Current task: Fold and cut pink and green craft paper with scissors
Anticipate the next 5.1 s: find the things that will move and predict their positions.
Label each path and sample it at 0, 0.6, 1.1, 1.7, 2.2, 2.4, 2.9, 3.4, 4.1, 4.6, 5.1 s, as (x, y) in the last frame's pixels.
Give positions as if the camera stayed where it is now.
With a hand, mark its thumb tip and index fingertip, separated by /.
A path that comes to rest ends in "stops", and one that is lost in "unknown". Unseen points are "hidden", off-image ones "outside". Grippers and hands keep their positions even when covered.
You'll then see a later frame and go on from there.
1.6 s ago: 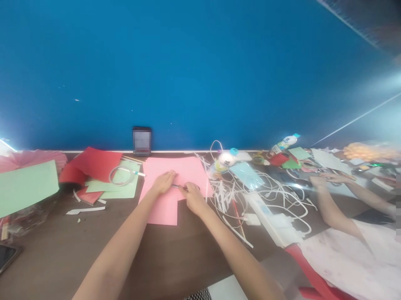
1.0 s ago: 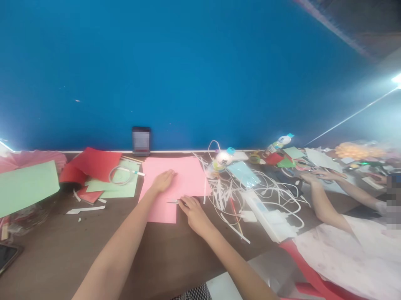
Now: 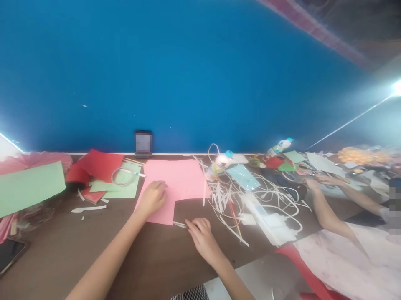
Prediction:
black-handled scissors: (186, 226) (183, 208) (186, 199) (183, 205) (182, 206) (178, 210) (179, 214) (180, 221) (176, 203) (172, 178) (178, 162)
left hand: (164, 192)/(168, 186) (165, 207)/(162, 192) (165, 207)/(162, 192) (165, 207)/(162, 192) (164, 206)/(165, 200) (166, 207)/(168, 208) (155, 205)/(159, 190) (167, 209)/(163, 193) (167, 209)/(164, 193) unknown
right hand: (194, 230)/(185, 222) (186, 211)/(176, 206) (186, 200)/(178, 202) (184, 202)/(181, 196) (184, 204)/(180, 198) (180, 207)/(174, 202) (179, 223)/(173, 209) (181, 223)/(172, 209) (176, 206)/(169, 194) (171, 183)/(167, 179) (181, 167)/(173, 160)

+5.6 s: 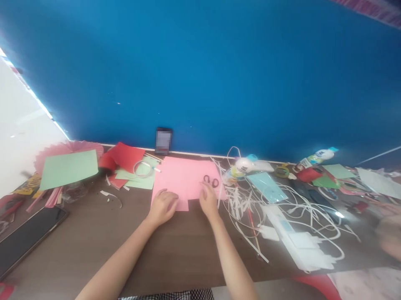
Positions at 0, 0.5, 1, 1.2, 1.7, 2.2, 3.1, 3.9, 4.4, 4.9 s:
black-handled scissors: (209, 186) (212, 185) (212, 185) (212, 185) (212, 185) (210, 186) (219, 185) (205, 167) (211, 184) (211, 187)
creased pink paper sheet: (172, 182) (173, 179) (175, 183) (178, 185) (166, 181) (164, 179) (162, 176) (173, 187) (178, 185) (179, 189)
left hand: (178, 203)/(180, 199) (173, 197)/(175, 199) (156, 184)/(148, 174) (157, 186)/(157, 177) (141, 177)/(141, 181) unknown
right hand: (205, 191)/(199, 182) (204, 191)/(200, 186) (198, 188)/(201, 179) (198, 188)/(201, 180) (214, 187)/(210, 181) (214, 185)/(207, 183) (222, 189)/(220, 185) (194, 171)/(194, 168) (202, 183)/(206, 181) (202, 188)/(207, 187)

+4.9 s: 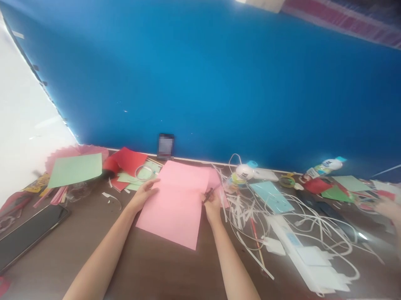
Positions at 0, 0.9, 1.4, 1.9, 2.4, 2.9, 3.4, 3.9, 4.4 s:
creased pink paper sheet: (179, 194) (185, 184) (186, 182) (183, 183) (183, 183) (180, 184) (181, 183) (180, 184) (177, 180)
left hand: (158, 188)/(159, 180) (155, 184)/(154, 182) (156, 185)/(157, 180) (169, 198)/(168, 190) (167, 197)/(166, 187) (164, 194)/(164, 184) (179, 207)/(184, 199) (169, 205)/(173, 206) (157, 199)/(165, 194)
right hand: (201, 194)/(207, 193) (205, 191)/(209, 190) (205, 192)/(211, 190) (210, 190)/(211, 197) (214, 191)/(215, 191) (204, 192)/(206, 192) (203, 192)/(205, 194) (210, 193)/(216, 189) (216, 194)/(220, 190)

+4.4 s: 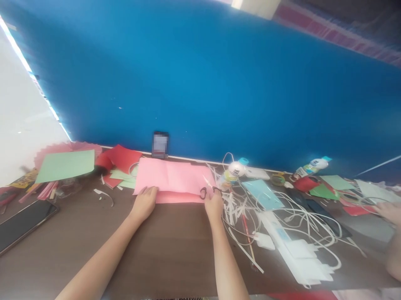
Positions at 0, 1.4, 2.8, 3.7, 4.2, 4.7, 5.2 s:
creased pink paper sheet: (170, 177) (174, 183) (174, 183) (176, 183) (173, 184) stops
left hand: (150, 196)/(158, 191) (169, 210)/(171, 212) (164, 202)/(170, 199) (162, 196)/(166, 193) (165, 199)/(167, 200) (169, 202)/(171, 204) (167, 201)/(170, 203)
right hand: (208, 191)/(213, 188) (176, 203)/(172, 194) (176, 203)/(171, 202) (185, 198)/(181, 200) (179, 199)/(176, 203) stops

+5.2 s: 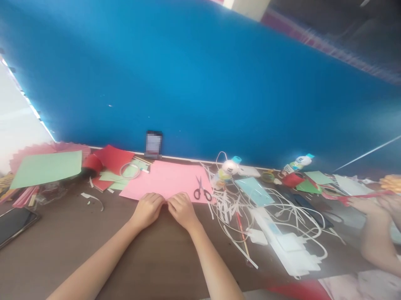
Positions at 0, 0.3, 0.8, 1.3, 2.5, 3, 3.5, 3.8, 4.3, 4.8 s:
creased pink paper sheet: (165, 184) (165, 184) (165, 185) (172, 182) (177, 182) (176, 183) (173, 177) (157, 169) (167, 191) (171, 181)
left hand: (161, 202)/(164, 204) (161, 202)/(163, 205) (162, 203)/(165, 204) (153, 197)/(159, 194) (158, 201)/(162, 202) (159, 201)/(165, 202) (141, 185)/(144, 183) (131, 180)/(132, 180) (143, 184)/(143, 181) (153, 196)/(157, 185)
right hand: (171, 201)/(169, 205) (179, 199)/(176, 203) (170, 202)/(165, 203) (190, 192)/(185, 191) (174, 199)/(169, 198) (173, 201)/(169, 205) (188, 194)/(184, 197) (197, 186)/(193, 186) (188, 190)/(184, 187) (180, 198)/(181, 202)

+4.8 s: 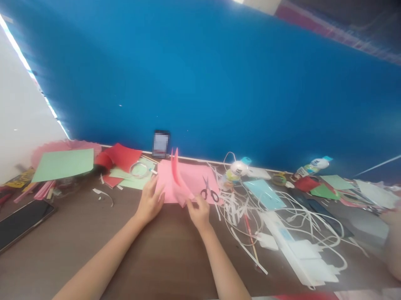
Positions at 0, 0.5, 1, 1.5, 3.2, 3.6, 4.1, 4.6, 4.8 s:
creased pink paper sheet: (178, 181) (177, 185) (174, 193) (171, 204) (172, 212) stops
left hand: (161, 194)/(165, 184) (148, 197)/(155, 192) (149, 185)/(155, 181) (162, 185)/(165, 182) (165, 184)/(168, 186) stops
right hand: (188, 197)/(188, 202) (204, 189)/(210, 189) (183, 200)/(179, 194) (179, 186)/(176, 179) unknown

